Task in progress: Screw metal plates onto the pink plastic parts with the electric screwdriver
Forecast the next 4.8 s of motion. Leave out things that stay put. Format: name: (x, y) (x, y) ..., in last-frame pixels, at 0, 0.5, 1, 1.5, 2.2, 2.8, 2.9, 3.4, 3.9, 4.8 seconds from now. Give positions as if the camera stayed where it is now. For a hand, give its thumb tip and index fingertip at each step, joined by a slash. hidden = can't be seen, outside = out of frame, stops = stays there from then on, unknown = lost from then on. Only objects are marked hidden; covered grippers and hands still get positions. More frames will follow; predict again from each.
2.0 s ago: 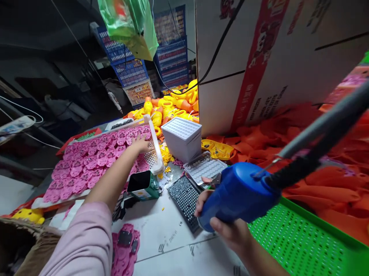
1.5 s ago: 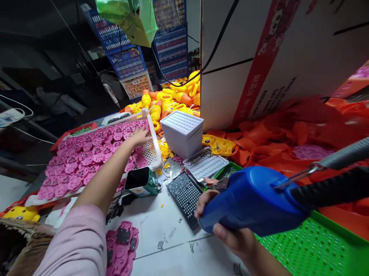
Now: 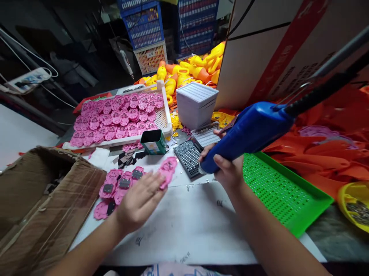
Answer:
blue electric screwdriver: (247, 134) (248, 135) (254, 133) (246, 132) (250, 130) (251, 129) (251, 129) (249, 132) (238, 142) (254, 138)
pink plastic part: (167, 172) (178, 210) (180, 208) (178, 208) (180, 207) (180, 207) (180, 207) (180, 207) (180, 207) (184, 203)
small black metal plate: hidden hidden hidden hidden hidden hidden hidden (140, 155) (179, 200) (181, 200)
left hand: (156, 193)/(168, 189) (173, 230)/(180, 229) (175, 224)/(179, 213) (181, 227)/(178, 199) (143, 159)/(142, 157) (140, 156)/(143, 154) (141, 157)/(143, 153) (139, 156)/(141, 151) (183, 204)/(179, 195) (180, 207)/(184, 202)
right hand: (213, 154)/(211, 147) (211, 157)/(210, 141) (213, 157)/(211, 150) (212, 157)/(211, 154) (213, 156)/(210, 143) (214, 156)/(213, 145) (213, 156)/(212, 146) (210, 159)/(212, 148) (210, 155)/(215, 157) (220, 151)/(221, 142)

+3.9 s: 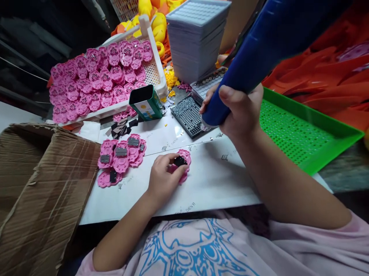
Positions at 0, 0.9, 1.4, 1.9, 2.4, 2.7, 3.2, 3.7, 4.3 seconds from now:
blue electric screwdriver: (262, 50) (299, 25) (264, 55) (231, 83) (228, 84) (226, 84) (237, 79) (224, 75) (217, 78)
pink plastic part: (182, 166) (184, 161) (185, 158) (185, 157) (186, 157) (186, 157) (185, 156) (183, 152) (181, 152)
small black metal plate: (179, 161) (181, 160) (185, 161) (185, 160) (186, 159) (186, 160) (186, 160) (184, 155) (184, 156)
left hand: (183, 164)/(178, 156) (180, 167)/(184, 162) (184, 165)/(186, 163) (184, 165)/(185, 163) (186, 166)/(186, 164) (185, 167)/(185, 166) (186, 166)/(186, 166) (184, 161)/(184, 163) (184, 160)/(185, 163)
right hand: (215, 86)/(220, 96) (232, 71)/(230, 69) (226, 74)/(232, 76) (223, 75)/(225, 89) (221, 76)/(225, 89) (222, 77)/(223, 90) (227, 76)/(225, 62) (209, 82)/(213, 90) (209, 79)/(205, 90)

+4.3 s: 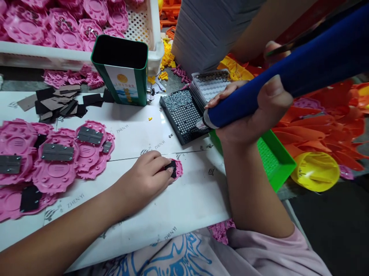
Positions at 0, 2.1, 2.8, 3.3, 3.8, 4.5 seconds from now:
blue electric screwdriver: (288, 81) hidden (289, 81) (294, 81) (263, 133) (231, 136)
pink plastic part: (175, 169) (174, 169) (168, 178) (170, 179) (170, 174) (171, 175)
left hand: (172, 175)/(171, 178) (173, 178)/(171, 177) (165, 194)/(177, 177) (168, 199)/(177, 171) (168, 195)/(171, 168) (169, 196)/(171, 170)

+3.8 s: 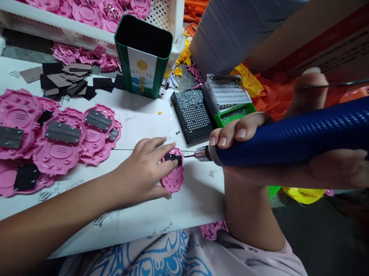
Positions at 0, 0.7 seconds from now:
blue electric screwdriver: (297, 136) (263, 136)

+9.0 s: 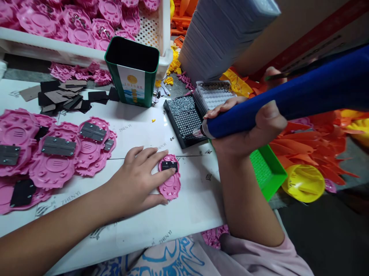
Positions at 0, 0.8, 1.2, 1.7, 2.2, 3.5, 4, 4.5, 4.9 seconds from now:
blue electric screwdriver: (291, 98) (283, 131) (250, 141) (254, 136) (244, 150) (283, 97) (286, 104) (239, 161) (228, 162)
pink plastic part: (169, 177) (167, 171) (166, 170) (167, 169) (166, 170) (172, 171) (172, 170) stops
small black metal plate: (169, 166) (165, 160) (164, 160) (165, 159) (164, 160) (166, 170) stops
left hand: (165, 197)/(172, 171) (165, 188)/(167, 162) (166, 187)/(166, 162) (165, 187)/(166, 161) (167, 187)/(167, 162) (163, 177)/(170, 171) stops
right hand: (259, 101)/(238, 112) (332, 122)/(294, 80) (274, 156)/(263, 102) (272, 149)/(245, 99) (249, 167)/(214, 137) (254, 96)/(230, 113) (292, 96)/(278, 83) (267, 186)/(230, 131) (260, 188)/(219, 135)

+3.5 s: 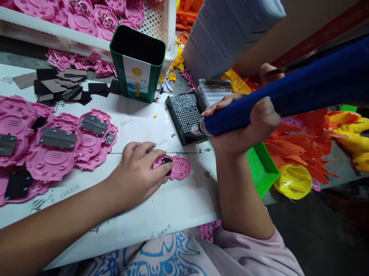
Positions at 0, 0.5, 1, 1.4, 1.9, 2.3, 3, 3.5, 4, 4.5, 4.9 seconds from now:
blue electric screwdriver: (288, 96) (291, 103) (246, 155) (235, 156) (217, 191) (273, 162) (338, 160) hidden outside (329, 119) (316, 124)
pink plastic part: (173, 167) (172, 166) (172, 165) (171, 165) (172, 165) (171, 166) outside outside hidden hidden hidden
small black metal plate: (167, 166) (167, 165) (166, 164) (166, 164) (166, 163) (163, 165) outside outside hidden hidden hidden
left hand: (164, 173)/(170, 167) (162, 171)/(169, 165) (164, 172)/(169, 165) (164, 172)/(169, 164) (162, 171)/(165, 167) (166, 176)/(167, 166) outside outside unknown
right hand: (260, 94)/(234, 110) (297, 95)/(284, 83) (274, 179)/(238, 127) (267, 181)/(227, 131) (226, 231)/(217, 149) (316, 192)/(295, 111) unknown

